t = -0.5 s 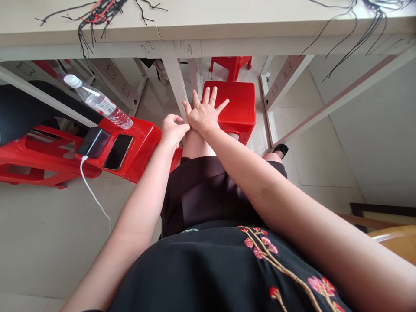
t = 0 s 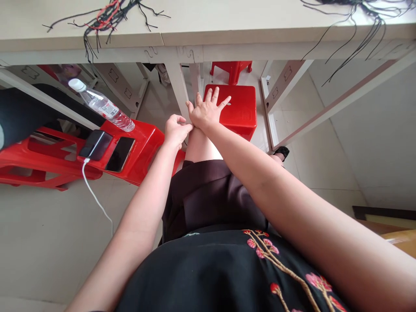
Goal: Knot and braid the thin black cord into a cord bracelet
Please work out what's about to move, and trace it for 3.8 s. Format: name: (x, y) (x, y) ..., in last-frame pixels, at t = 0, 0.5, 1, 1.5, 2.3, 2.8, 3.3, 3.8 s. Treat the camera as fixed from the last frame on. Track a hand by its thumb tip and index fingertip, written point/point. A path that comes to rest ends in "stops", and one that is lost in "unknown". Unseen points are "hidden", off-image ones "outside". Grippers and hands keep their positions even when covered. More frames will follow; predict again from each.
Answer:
thin black cord: (193, 127) (193, 128) (194, 129) (193, 128) (191, 129) (191, 130) (191, 131) (189, 135)
left hand: (190, 128)/(184, 121) (193, 128)/(187, 124) (192, 131)/(189, 125) (190, 131)/(190, 122) (188, 130)/(187, 120) (189, 128)/(186, 125) (189, 135)/(188, 131) (182, 139)/(182, 137)

